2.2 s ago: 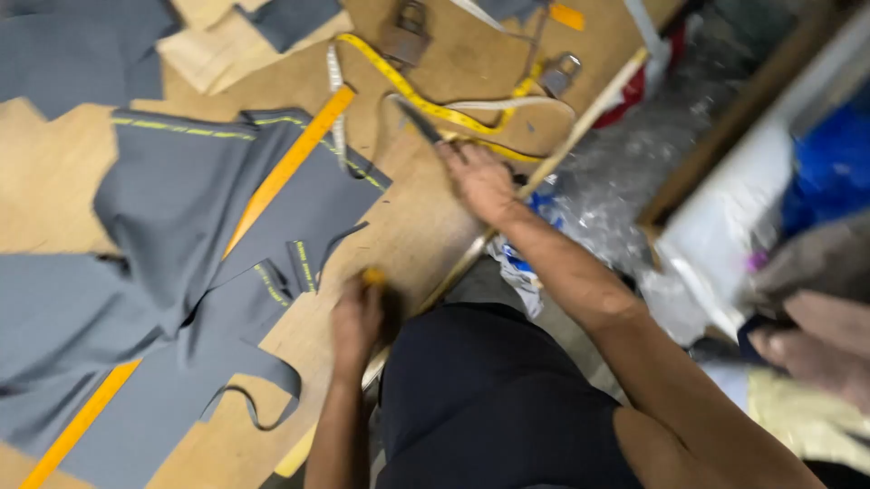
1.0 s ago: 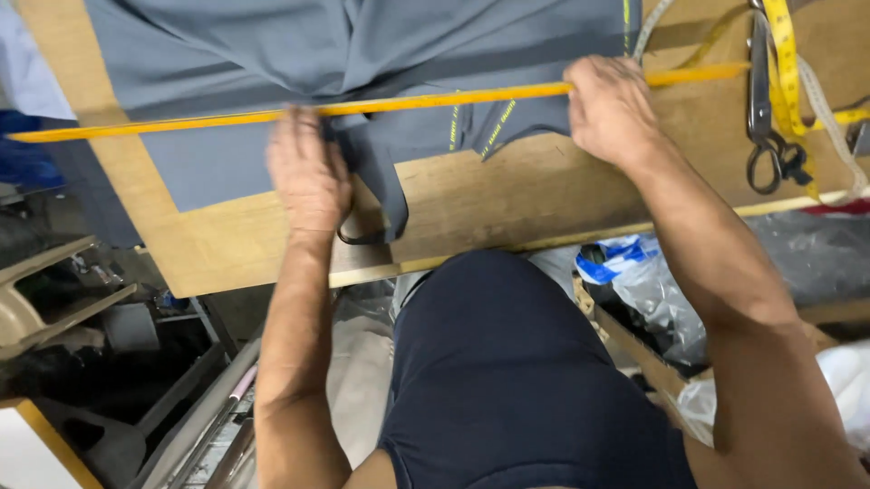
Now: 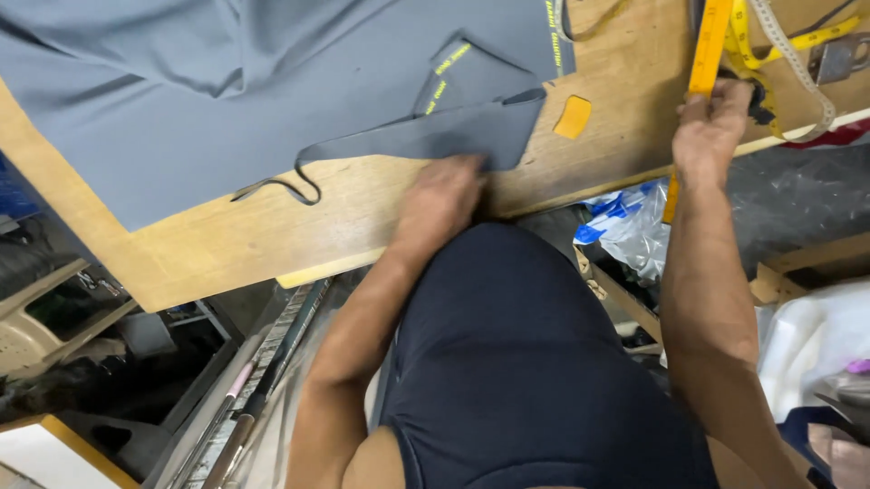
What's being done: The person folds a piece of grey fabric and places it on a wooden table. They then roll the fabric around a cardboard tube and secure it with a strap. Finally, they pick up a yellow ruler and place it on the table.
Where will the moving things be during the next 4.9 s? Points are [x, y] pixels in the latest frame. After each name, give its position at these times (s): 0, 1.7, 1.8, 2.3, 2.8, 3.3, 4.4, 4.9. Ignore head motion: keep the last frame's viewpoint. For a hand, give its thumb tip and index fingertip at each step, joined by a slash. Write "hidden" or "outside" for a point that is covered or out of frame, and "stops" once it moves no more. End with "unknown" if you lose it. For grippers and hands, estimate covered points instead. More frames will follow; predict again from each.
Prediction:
large grey fabric sheet: [258, 82] [258, 82] [258, 82] [292, 58] [236, 59] [212, 145] [228, 85] [346, 66]
long yellow ruler: [710, 48] [637, 17] stops
grey fabric offcuts with thin tail: [442, 129] hidden [749, 33] stops
thin grey fabric sliver: [471, 99] [471, 99] [471, 99] [477, 167] [474, 209] hidden hidden hidden
left hand: [480, 183]/[480, 159] [372, 123]/[334, 90] [331, 132]/[286, 108] [146, 185]/[101, 186] [50, 178]/[58, 178] [64, 301]/[72, 291] [43, 161]/[48, 165] [318, 134]/[303, 98]

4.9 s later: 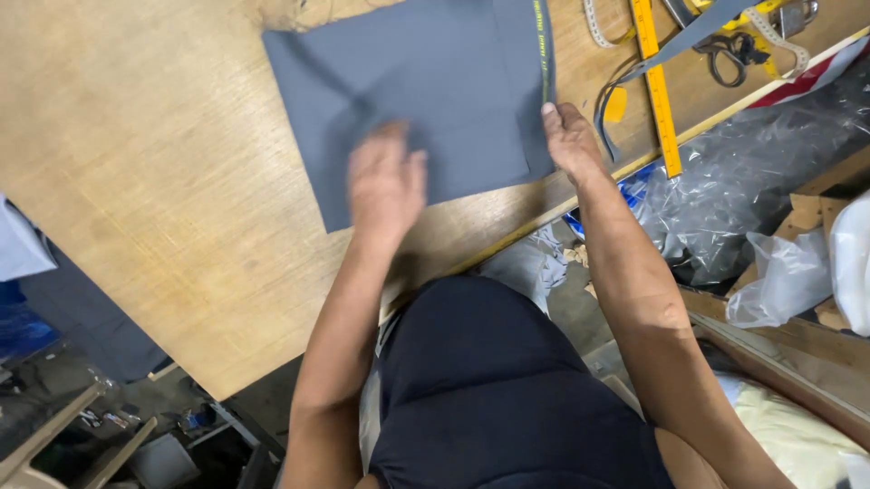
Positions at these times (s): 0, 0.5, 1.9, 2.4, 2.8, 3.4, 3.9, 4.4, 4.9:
large grey fabric sheet: [415, 102] [393, 79] [202, 336] [296, 213] outside outside hidden hidden hidden
long yellow ruler: [648, 48] [648, 48] [648, 48] [648, 48] [648, 48] [648, 48] [648, 48] outside outside
stack of small grey fabric pieces: hidden hidden outside outside outside outside outside outside [321, 31]
left hand: [414, 158]/[398, 129] [398, 155]/[393, 146] [225, 346]/[211, 363] [265, 269]/[272, 248] outside [194, 305]/[143, 310] [351, 37]/outside outside outside
right hand: [540, 107]/[546, 112] [437, 161]/[441, 149] [424, 238]/[417, 225] [494, 220]/[491, 213] [489, 217]/[494, 216] [421, 201]/[434, 198] [485, 101]/[489, 75] outside outside

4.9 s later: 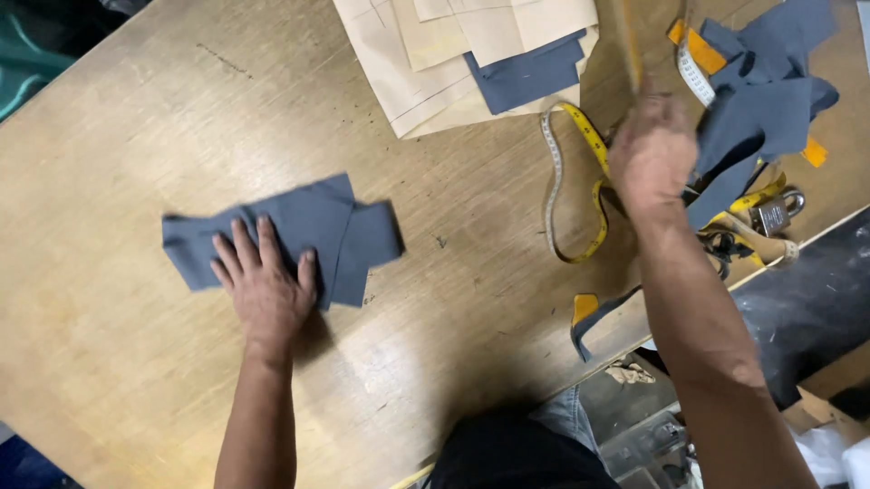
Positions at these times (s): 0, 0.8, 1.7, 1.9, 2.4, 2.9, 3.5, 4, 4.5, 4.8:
long yellow ruler: [632, 61] [643, 317] stops
yellow and white tape measure: [591, 136] [591, 136] [560, 212] [577, 192] [573, 215] stops
stack of small grey fabric pieces: [285, 242] [228, 272] [228, 272] [228, 272] [228, 272] [201, 287] [231, 291] [153, 395] [356, 295] [356, 295]
small angular grey fabric piece: hidden hidden hidden hidden hidden hidden hidden outside outside [173, 482]
beige pattern paper: [455, 54] [444, 60] [333, 232] [306, 271] [292, 306] [334, 312] stops
folded grey fabric panel: [527, 75] [493, 103] [408, 267] [382, 313] [361, 328] [439, 213] [441, 207] [443, 216] [479, 164] [497, 164]
left hand: [312, 254]/[262, 217] [400, 123]/[394, 140] [287, 299]/[283, 312] [263, 343]/[260, 358] [259, 369]/[254, 376] [189, 381]/[181, 374] [212, 375]/[201, 379] outside [265, 354]/[225, 343] [224, 446]/[186, 462]
right hand: [626, 116]/[642, 91] [481, 121]/[507, 46] [459, 266]/[479, 221] [488, 251]/[517, 208] [329, 306]/[319, 276] [486, 234]/[496, 213] [449, 207]/[475, 192] [461, 209]/[454, 189] [500, 148]/[500, 154] [509, 160]/[527, 139]

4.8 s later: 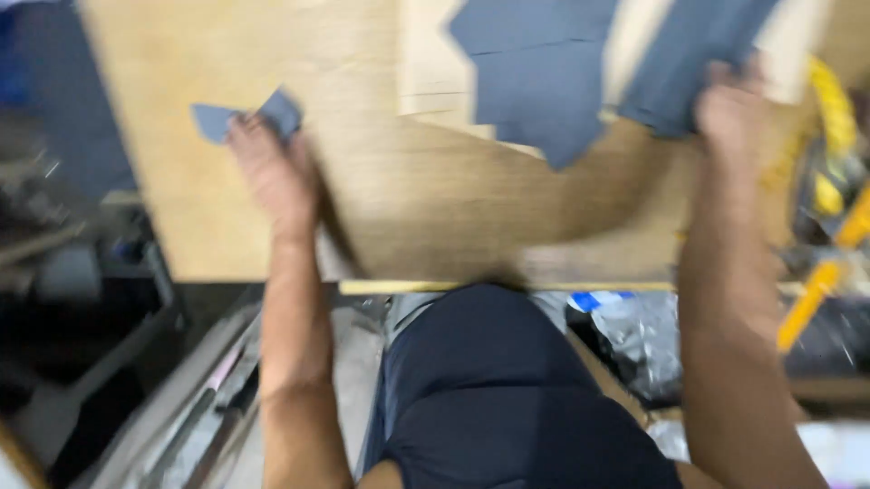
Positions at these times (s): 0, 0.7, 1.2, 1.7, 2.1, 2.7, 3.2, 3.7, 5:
stack of small grey fabric pieces: [537, 75] [537, 75] [523, 32] outside [526, 43] [518, 58] [523, 21] outside [427, 81]
small angular grey fabric piece: [247, 120] outside hidden hidden hidden hidden hidden hidden hidden
beige pattern paper: [578, 61] [578, 61] [578, 61] [578, 61] [578, 61] [578, 61] [578, 61] [604, 14] [527, 66]
folded grey fabric panel: [693, 61] [718, 55] [728, 72] outside outside [764, 79] [755, 49] hidden [499, 42]
long grey fabric panel: [577, 8] [577, 8] [577, 8] [577, 8] [577, 8] [577, 8] [577, 8] [577, 8] outside
left hand: [300, 131]/[255, 117] outside [553, 73]/[539, 36] [537, 52]/[543, 8] [551, 51]/outside [539, 42]/outside outside outside [435, 150]/[436, 169]
right hand: [716, 62]/[744, 54] [800, 21]/[810, 13] [776, 41]/[778, 9] outside outside [816, 57]/[838, 20] outside unknown

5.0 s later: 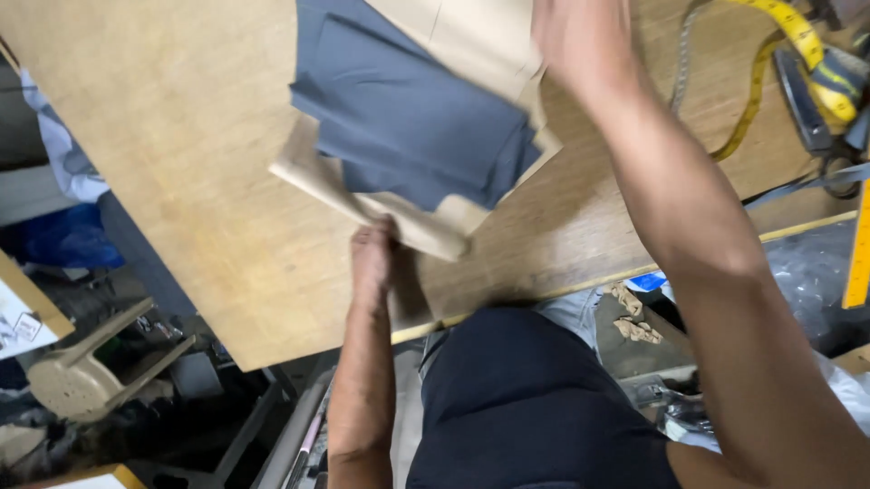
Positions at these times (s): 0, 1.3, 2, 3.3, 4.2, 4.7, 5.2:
beige pattern paper: [421, 136] [445, 158] [482, 198] [648, 216] [644, 201] [637, 178] [524, 147]
grey fabric strap with yellow lettering: hidden hidden hidden outside outside [587, 70] [490, 206]
left hand: [394, 217]/[403, 231] [442, 212]/[457, 186] [490, 236]/[474, 193] outside unknown
right hand: [484, 84]/[485, 57] [487, 198]/[480, 199] [498, 217]/[504, 194] [666, 244]/[679, 212] [664, 236]/[688, 210] [647, 243]/[679, 232] [535, 204]/[582, 161]

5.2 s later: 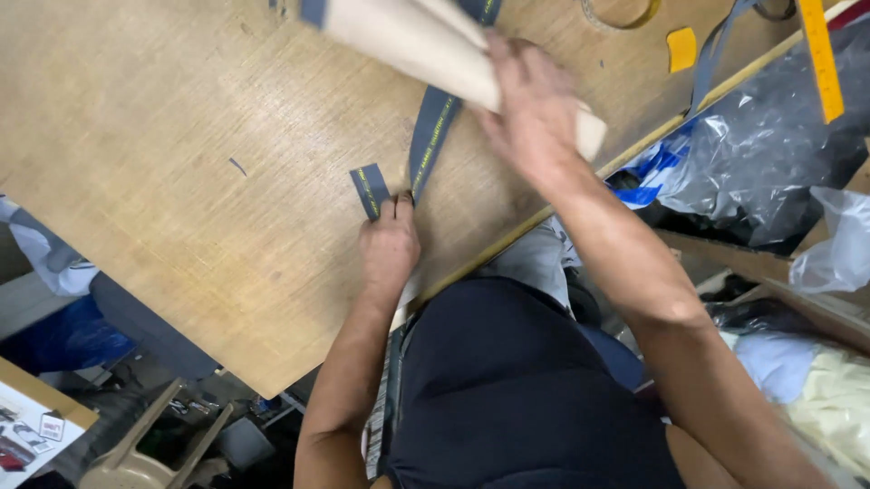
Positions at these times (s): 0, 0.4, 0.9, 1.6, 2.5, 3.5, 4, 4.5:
beige pattern paper: [442, 54] [433, 105] [451, 154] [465, 164] [475, 249] [433, 164] stops
grey fabric strap with yellow lettering: [432, 129] [430, 170] [490, 87] [512, 135] [514, 230] [460, 170] [443, 159] [455, 163]
left hand: [402, 220]/[403, 193] [396, 233]/[402, 222] [453, 206]/[447, 207] [482, 104]/[468, 101] [454, 227]/[462, 227] [452, 193]/[448, 197] [434, 184]/[434, 150] [469, 189]/[463, 204]
right hand: [471, 105]/[493, 33] [456, 114]/[432, 74] [457, 189]/[452, 133] [467, 157]/[476, 146] [519, 243]/[506, 224] [444, 187]/[448, 189] [464, 187]/[460, 174] [476, 173]/[463, 163]

